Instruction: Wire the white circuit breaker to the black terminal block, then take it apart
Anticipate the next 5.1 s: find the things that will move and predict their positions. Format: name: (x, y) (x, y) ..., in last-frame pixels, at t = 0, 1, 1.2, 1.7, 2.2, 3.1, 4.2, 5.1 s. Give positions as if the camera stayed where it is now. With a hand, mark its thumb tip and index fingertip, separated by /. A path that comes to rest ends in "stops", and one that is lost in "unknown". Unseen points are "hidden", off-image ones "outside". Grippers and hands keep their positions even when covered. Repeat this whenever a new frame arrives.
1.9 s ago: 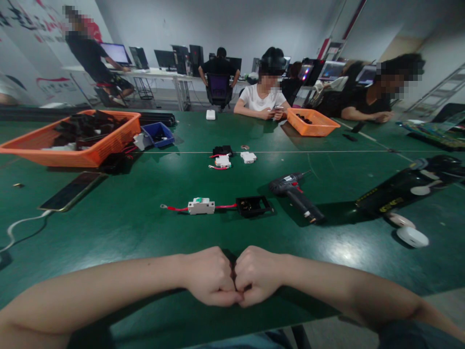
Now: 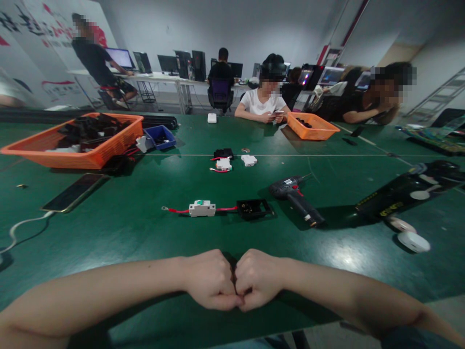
white circuit breaker with green switch: (202, 208) (202, 208) (202, 208) (202, 208) (202, 208) hidden (199, 204) (193, 207)
black terminal block: (255, 209) (255, 209) (255, 209) (255, 209) (255, 209) (255, 209) (256, 209) (244, 193)
left hand: (238, 303)/(220, 300) (237, 303)/(221, 301) (238, 303)/(220, 300) (237, 303)/(220, 300) (238, 303)/(221, 300) (243, 216)/(247, 212) (234, 211)/(246, 206) (232, 203)/(230, 197)

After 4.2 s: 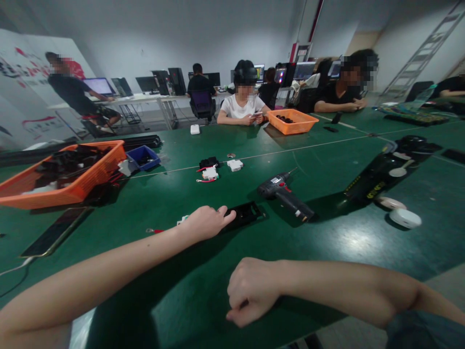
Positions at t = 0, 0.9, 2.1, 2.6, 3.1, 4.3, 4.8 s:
white circuit breaker with green switch: (184, 221) (178, 225) (149, 239) (147, 241) hidden hidden hidden
black terminal block: (246, 214) (231, 200) (159, 194) (161, 190) (159, 190) (155, 190) (159, 189)
short red wire: (206, 180) (206, 180) (206, 180) (206, 180) (206, 180) (207, 194) (217, 233)
left hand: (222, 220)/(234, 213) (219, 213)/(218, 207) (158, 200)/(151, 206) (164, 200)/(158, 189) (160, 203)/(156, 188) stops
right hand: (229, 323)/(246, 313) (229, 322)/(246, 312) (227, 321)/(249, 308) (226, 319)/(249, 308) (200, 205)/(205, 206) (206, 195)/(210, 194) (218, 235)/(222, 234)

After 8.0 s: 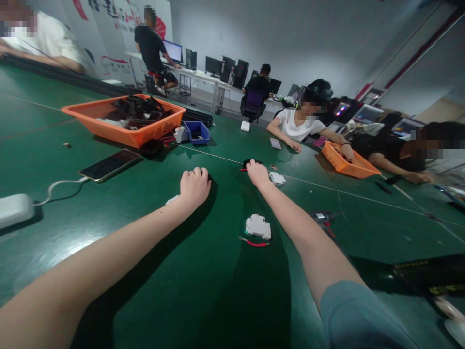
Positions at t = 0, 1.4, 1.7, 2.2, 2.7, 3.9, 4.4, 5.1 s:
black terminal block: (208, 178) (214, 183) (214, 186) hidden hidden (207, 185) (206, 185) (207, 182)
black terminal block: (248, 163) (250, 165) (250, 166) (260, 193) (282, 208) (273, 214) stops
short red wire: (244, 169) (266, 217) stops
short red wire: hidden hidden (178, 183) (175, 187) (173, 193) (173, 193) (173, 193) hidden
left hand: (212, 180)/(204, 171) (216, 184)/(212, 174) (212, 184)/(209, 177) (217, 185)/(209, 181) (221, 184)/(210, 187) (221, 187)/(212, 191) (224, 187)/(212, 190) (224, 183)/(218, 181)
right hand: (251, 168)/(249, 167) (251, 162)/(254, 159) (250, 171)/(252, 163) (260, 199)/(261, 190) (286, 212)/(287, 205) (290, 224)/(289, 213) stops

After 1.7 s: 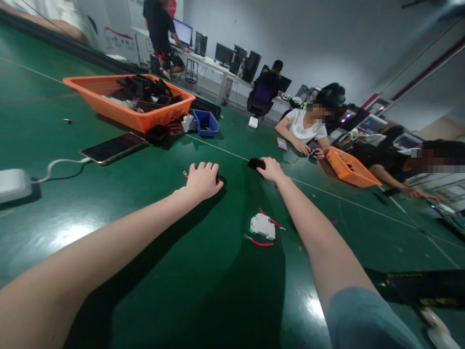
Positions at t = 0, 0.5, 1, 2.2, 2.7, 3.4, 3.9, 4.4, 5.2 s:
white circuit breaker with green switch: (179, 191) (179, 191) (179, 191) (179, 191) (179, 191) (179, 191) (182, 190) (185, 190) (183, 203)
black terminal block: (220, 180) hidden hidden (214, 179) (213, 179) (214, 176) (203, 183) stops
black terminal block: (256, 164) (265, 193) (290, 211) (285, 218) stops
short red wire: (186, 174) (182, 179) (180, 184) (180, 184) (180, 184) hidden hidden (185, 187) hidden
left hand: (221, 179)/(217, 171) (225, 181)/(217, 176) (231, 180)/(218, 182) (230, 183)/(220, 186) (234, 183)/(220, 185) (234, 179)/(228, 177) (204, 210)/(207, 206) (195, 214)/(207, 205) (193, 215)/(208, 205)
right hand: (257, 169)/(260, 161) (267, 199)/(268, 190) (294, 215)/(295, 207) (296, 227)/(296, 216) (294, 227)/(296, 216) stops

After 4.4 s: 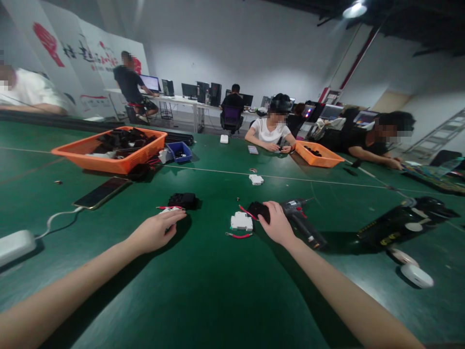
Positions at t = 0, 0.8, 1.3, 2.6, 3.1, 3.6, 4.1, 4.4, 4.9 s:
white circuit breaker with green switch: (170, 211) (169, 222) (178, 211) hidden (233, 180) stops
black terminal block: (183, 201) (183, 201) (191, 196) (242, 174) (237, 172) stops
black terminal block: (259, 210) (261, 210) (262, 210) (271, 206) (270, 207) (267, 207) (271, 203) stops
short red wire: (167, 207) hidden hidden hidden (224, 176) stops
left hand: (177, 226)/(188, 216) (176, 227)/(188, 216) (186, 218)/(195, 202) (245, 182)/(243, 179) (243, 192)/(244, 192) (242, 217)/(244, 209) (244, 230)/(244, 214) (239, 221)/(235, 222) (246, 245)/(241, 246)
right hand: (261, 215)/(262, 204) (262, 215)/(262, 205) (262, 216)/(262, 204) (262, 216)/(263, 203) (263, 216)/(263, 204) (264, 215)/(262, 205) (256, 230)/(254, 224) (257, 233)/(250, 224) (263, 220)/(259, 214)

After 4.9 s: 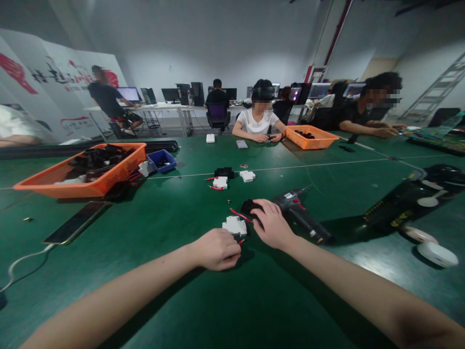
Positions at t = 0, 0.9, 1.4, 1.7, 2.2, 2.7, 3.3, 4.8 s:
short red wire: (240, 243) (231, 247) stops
left hand: (239, 256)/(233, 258) (225, 215)/(227, 204) (225, 213)/(225, 212) (227, 216)/(226, 215) (229, 222)/(228, 221) (229, 224)/(229, 224) (229, 218)/(230, 215) (228, 222)/(229, 221)
right hand: (255, 222)/(250, 216) (256, 217)/(254, 218) (253, 219)/(251, 219) (253, 221)/(249, 218) (251, 223)/(249, 223) (249, 225)/(246, 227) (250, 226)/(254, 232) (248, 230)/(257, 236)

